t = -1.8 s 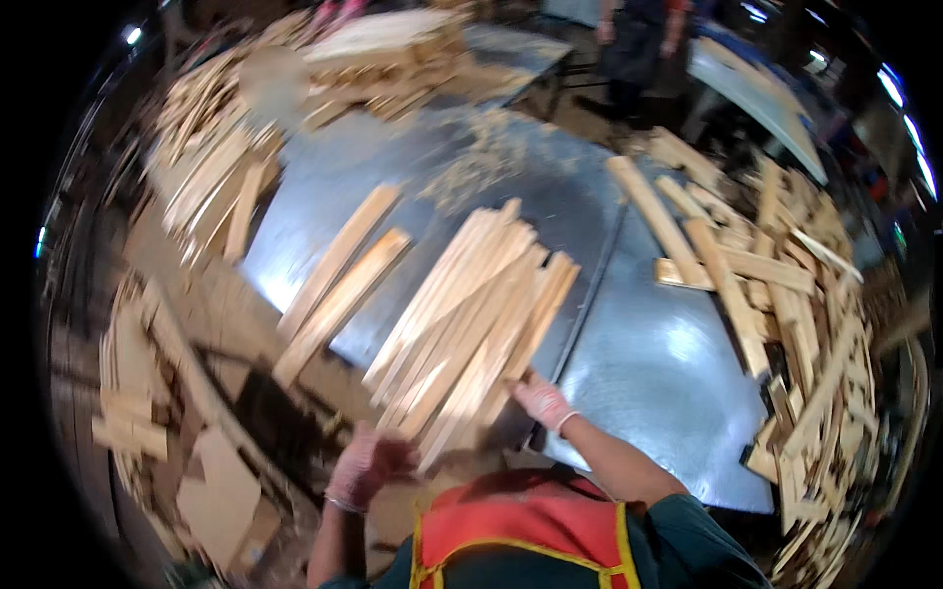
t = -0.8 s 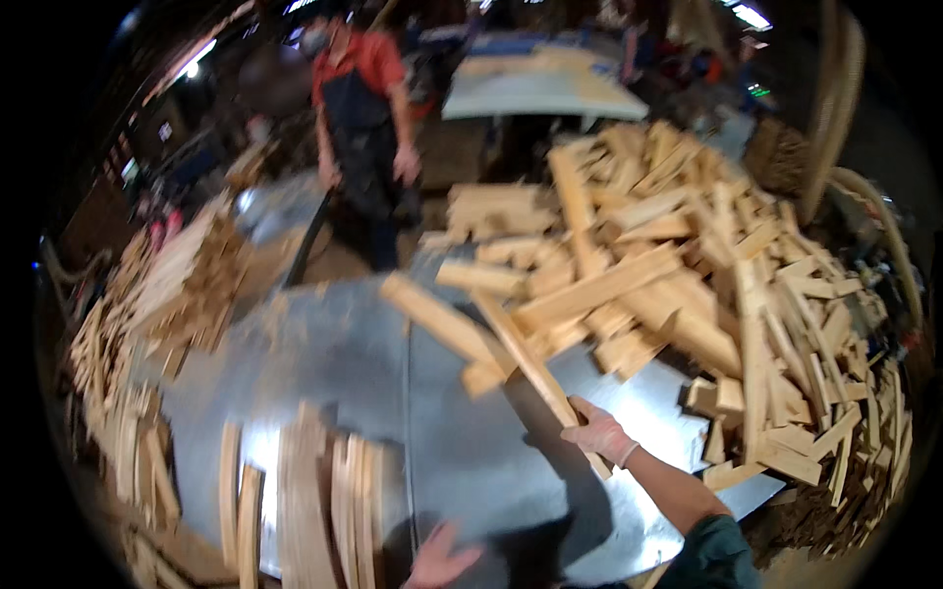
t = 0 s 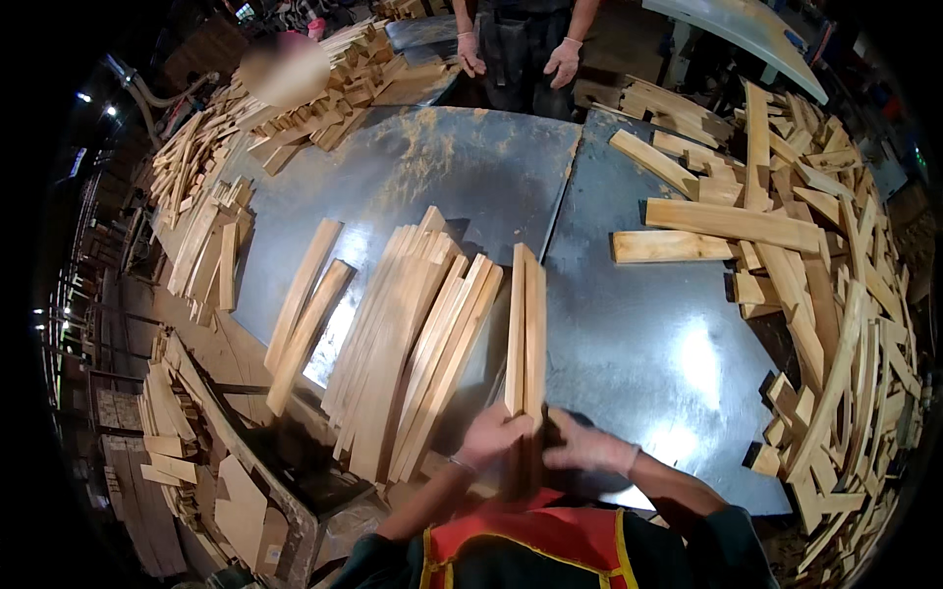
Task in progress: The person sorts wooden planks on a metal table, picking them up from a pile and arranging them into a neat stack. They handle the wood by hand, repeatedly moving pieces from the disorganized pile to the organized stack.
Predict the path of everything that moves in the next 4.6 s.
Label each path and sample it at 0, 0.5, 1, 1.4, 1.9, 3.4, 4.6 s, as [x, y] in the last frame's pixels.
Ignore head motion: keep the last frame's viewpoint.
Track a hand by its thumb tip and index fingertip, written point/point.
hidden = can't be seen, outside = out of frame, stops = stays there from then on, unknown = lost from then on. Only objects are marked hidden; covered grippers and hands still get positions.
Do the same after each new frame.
wooden plank: [516, 350] [455, 336] [449, 392] [449, 392] [449, 392] [449, 392] hidden
wooden plank: [536, 353] [473, 346] [463, 400] [463, 400] [463, 400] [463, 400] hidden
wooden plank: hidden [826, 388] [799, 368] [689, 423] [634, 399] [566, 381] [463, 375]
wooden plank: hidden hidden [820, 380] [804, 350] [648, 423] [585, 379] [480, 378]
wooden plank: hidden hidden [819, 303] [819, 303] [819, 303] [661, 412] [521, 407]
left hand: [532, 420]/[529, 401] [443, 434]/[425, 392] [594, 474]/[596, 431] [658, 458]/[660, 449] [617, 465]/[601, 435] [553, 462]/[535, 452] [642, 499]/[651, 459]
right hand: [545, 444]/[552, 397] [475, 405]/[487, 376] [776, 425]/[804, 401] [801, 380]/[822, 359] [641, 428]/[645, 412] [661, 455]/[655, 434] [802, 461]/[818, 424]

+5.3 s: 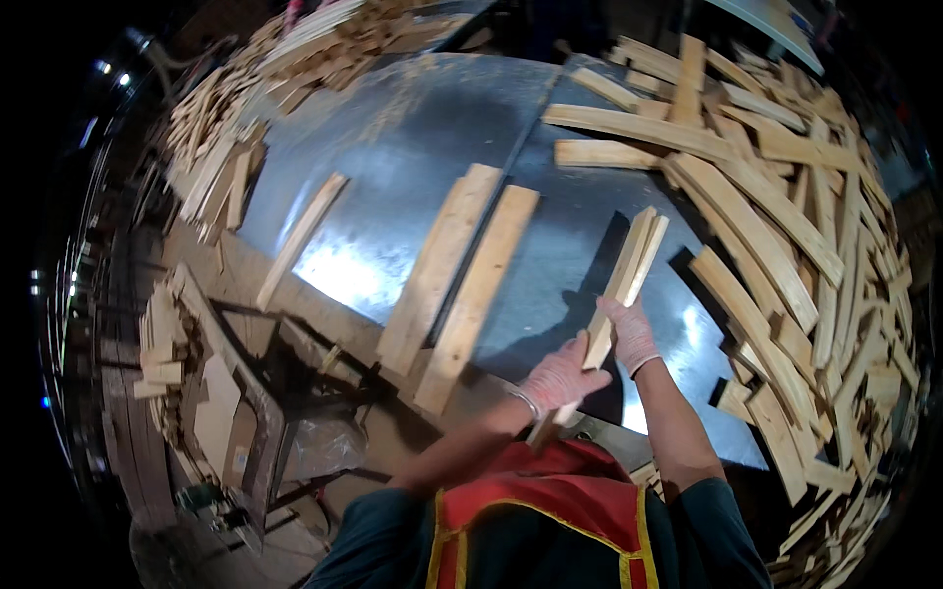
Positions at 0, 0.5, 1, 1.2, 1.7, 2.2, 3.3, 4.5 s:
wooden plank: [427, 268] [437, 251] [444, 233] [436, 222] [408, 257] [408, 257] [408, 257] hidden
wooden plank: [445, 268] [456, 249] [454, 235] [444, 227] [417, 259] [417, 259] [417, 259] hidden
wooden plank: [479, 294] [483, 257] [461, 239] [452, 232] [425, 263] [425, 263] [425, 263] hidden
pair of wooden planks: [619, 302] [543, 290] [473, 250] [458, 247] [436, 269] [436, 269] [436, 269] hidden
wooden plank: hidden hidden hidden hidden [804, 174] [721, 233] [456, 263] [425, 262]
wooden plank: [637, 130] [637, 130] [637, 130] [637, 130] [637, 130] [637, 130] [541, 201] [438, 263]
wooden plank: [748, 233] [748, 233] [748, 233] [748, 233] [748, 233] [748, 233] [748, 233] [458, 257]
left hand: [601, 375]/[581, 338] [452, 341]/[433, 312] [454, 337]/[424, 284] [417, 324]/[402, 269] [526, 384]/[519, 337] [580, 378]/[570, 330] [446, 295]/[435, 258] [389, 297]/[391, 304]
right hand: [600, 298]/[618, 283] [533, 263]/[539, 276] [440, 311]/[459, 300] [499, 291]/[504, 275] [772, 243]/[791, 209] [722, 284]/[738, 250] [536, 293]/[543, 255] [413, 302]/[446, 290]

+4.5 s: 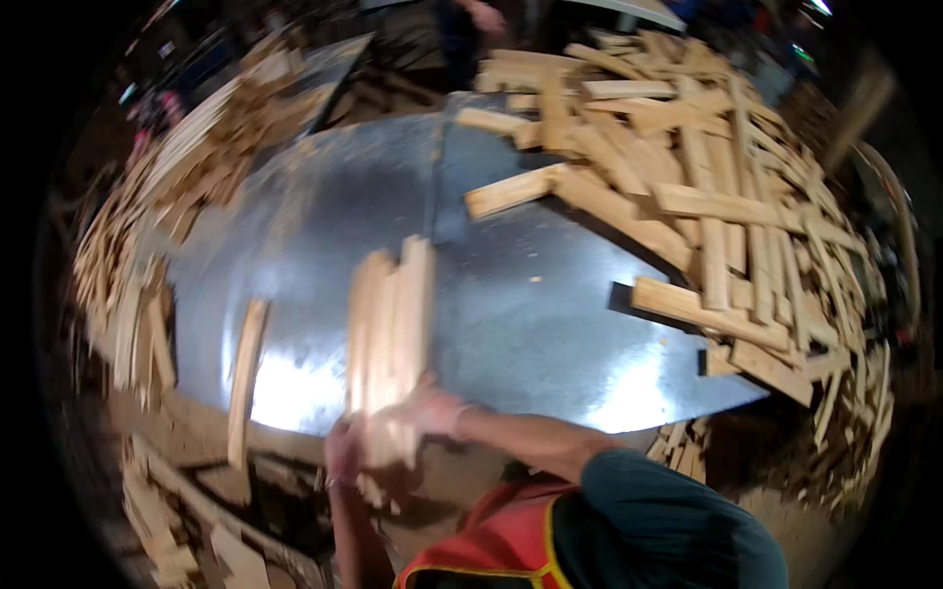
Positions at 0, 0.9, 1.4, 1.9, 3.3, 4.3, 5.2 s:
wooden plank: [392, 365] [363, 379] [363, 379] hidden hidden hidden hidden
wooden plank: [411, 353] [383, 372] [383, 372] hidden hidden hidden hidden
wooden plank: [737, 209] [650, 277] [505, 291] [379, 373] [381, 375] [381, 375] hidden
wooden plank: hidden [714, 200] [655, 261] [398, 367] [396, 378] [396, 378] hidden
wooden plank: hidden [713, 335] [713, 335] [713, 335] [529, 348] [397, 376] [392, 391]
wooden plank: hidden hidden hidden hidden [713, 292] [751, 240] hidden
left hand: [359, 417]/[362, 420] [588, 399]/[565, 342] [475, 416]/[455, 385] [408, 440]/[382, 415] [523, 439]/[524, 413] [397, 430]/[368, 399] [591, 425]/[579, 389]
right hand: [388, 415]/[409, 386] [657, 250]/[660, 222] [658, 333]/[637, 299] [422, 475]/[425, 443] [681, 369]/[674, 338] [693, 301]/[720, 275] [758, 208]/[771, 229]

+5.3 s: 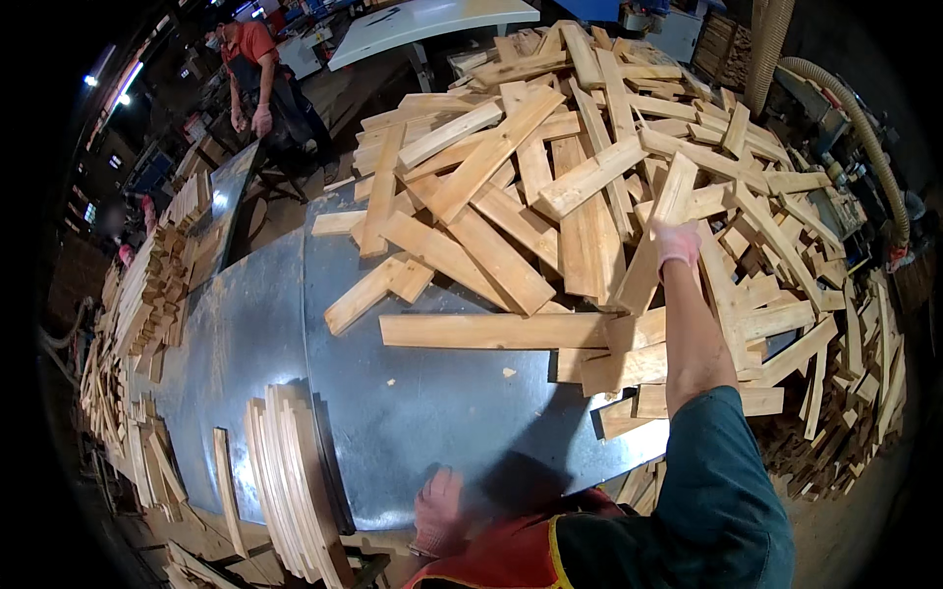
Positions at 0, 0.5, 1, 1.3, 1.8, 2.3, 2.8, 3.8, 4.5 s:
wooden plank: [657, 236] [463, 399] [328, 480] [323, 488] [323, 488] [323, 488] [323, 488] hidden hidden
wooden plank: [486, 250] [486, 250] [478, 247] [478, 235] [374, 382] [338, 473] [336, 487] [336, 487] hidden
wooden plank: hidden hidden [545, 289] [545, 289] [468, 456] [480, 449] [372, 432] [318, 493] [320, 484]
wooden plank: hidden hidden hidden [716, 198] [716, 198] [716, 198] [515, 343] [319, 485] [331, 481]
wooden plank: [495, 330] [495, 330] [495, 330] [495, 330] [495, 330] [495, 330] [495, 330] [495, 330] [411, 388]
left hand: [476, 509]/[458, 475] [428, 494]/[425, 474] [336, 500]/[312, 482] [374, 490]/[340, 464] [425, 417]/[428, 413] [356, 522]/[322, 505] [416, 490]/[370, 464] [372, 521]/[338, 504] [441, 443]/[449, 422]
right hand: [649, 221]/[686, 225] [468, 455]/[476, 430] [499, 314]/[507, 269] [505, 304]/[510, 255] [467, 466]/[463, 418] [509, 411]/[537, 391] [557, 324]/[576, 307] [360, 508]/[349, 474] [416, 361]/[423, 325]

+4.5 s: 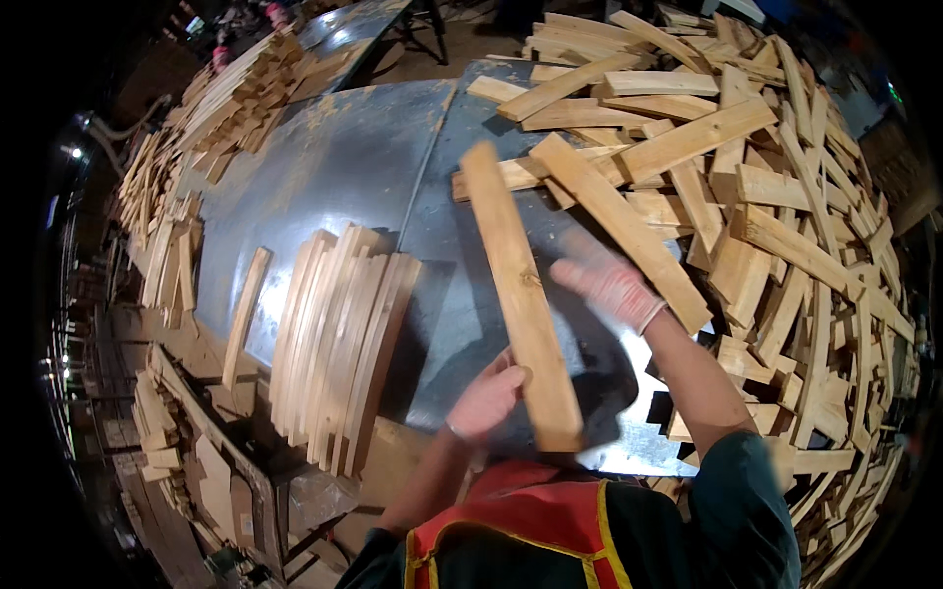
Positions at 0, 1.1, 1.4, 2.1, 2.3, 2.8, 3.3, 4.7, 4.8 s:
wooden plank: [520, 297] [378, 356] [384, 359] [384, 359] [384, 359] [384, 359] hidden hidden hidden
wooden plank: [622, 228] [397, 361] [399, 361] [399, 361] [399, 361] [399, 361] hidden hidden hidden
bunch of wooden planks: hidden [724, 427] [741, 435] [666, 470] [566, 419] [502, 387] [412, 340] [412, 349] [412, 349]
wooden plank: hidden [795, 249] [795, 249] [795, 249] [795, 249] [795, 249] [795, 249] [602, 317] [650, 319]
left hand: [529, 370]/[542, 350] [448, 422]/[433, 378] [661, 444]/[689, 398] [570, 484]/[595, 434] [507, 479]/[533, 429] [463, 447]/[480, 412] [411, 415]/[392, 387] [593, 420]/[597, 403] [604, 421]/[609, 390]
right hand: [557, 277]/[568, 240] [599, 454]/[596, 464] [737, 480]/[729, 483] [604, 512]/[594, 481] [548, 475]/[535, 473] [498, 417]/[503, 396] [510, 368]/[508, 355] [571, 473]/[565, 444] [598, 476]/[596, 444]

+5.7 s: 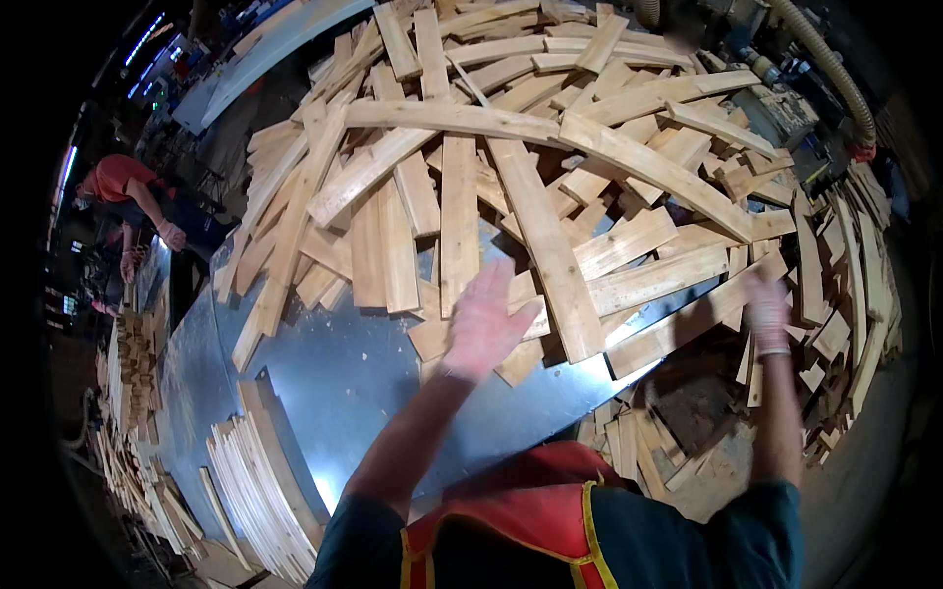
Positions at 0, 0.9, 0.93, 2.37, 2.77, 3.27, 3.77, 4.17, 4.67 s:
wooden plank: [460, 221] [320, 402] [315, 406] [295, 484] [295, 484] hidden hidden hidden hidden
wooden plank: [648, 283] [340, 379] [336, 390] [297, 480] [297, 480] hidden hidden hidden hidden
wooden plank: hidden [385, 483] [385, 483] [324, 437] [343, 435] [302, 462] [306, 484] stops
wooden plank: hidden hidden hidden [423, 277] [354, 399] [313, 453] [316, 478] stops
wooden plank: hidden hidden hidden hidden [353, 239] [353, 239] [348, 326] [321, 455] [273, 466]
wooden plank: hidden hidden hidden hidden hidden [455, 254] [397, 288] [366, 418] [287, 443]
left hand: [536, 304]/[500, 259] [355, 454]/[356, 435] [351, 453]/[353, 437] [354, 467]/[328, 447] [360, 466]/[357, 447] [321, 501]/[294, 488] [354, 464]/[341, 446] [351, 465]/[353, 456] [331, 511]/[316, 500]
right hand: [751, 271]/[763, 266] [383, 430]/[378, 411] [380, 431]/[376, 414] [396, 300]/[401, 288] [387, 512]/[385, 503] [429, 223]/[425, 228] [402, 377]/[390, 365] [382, 463]/[379, 446] [320, 487]/[321, 469]

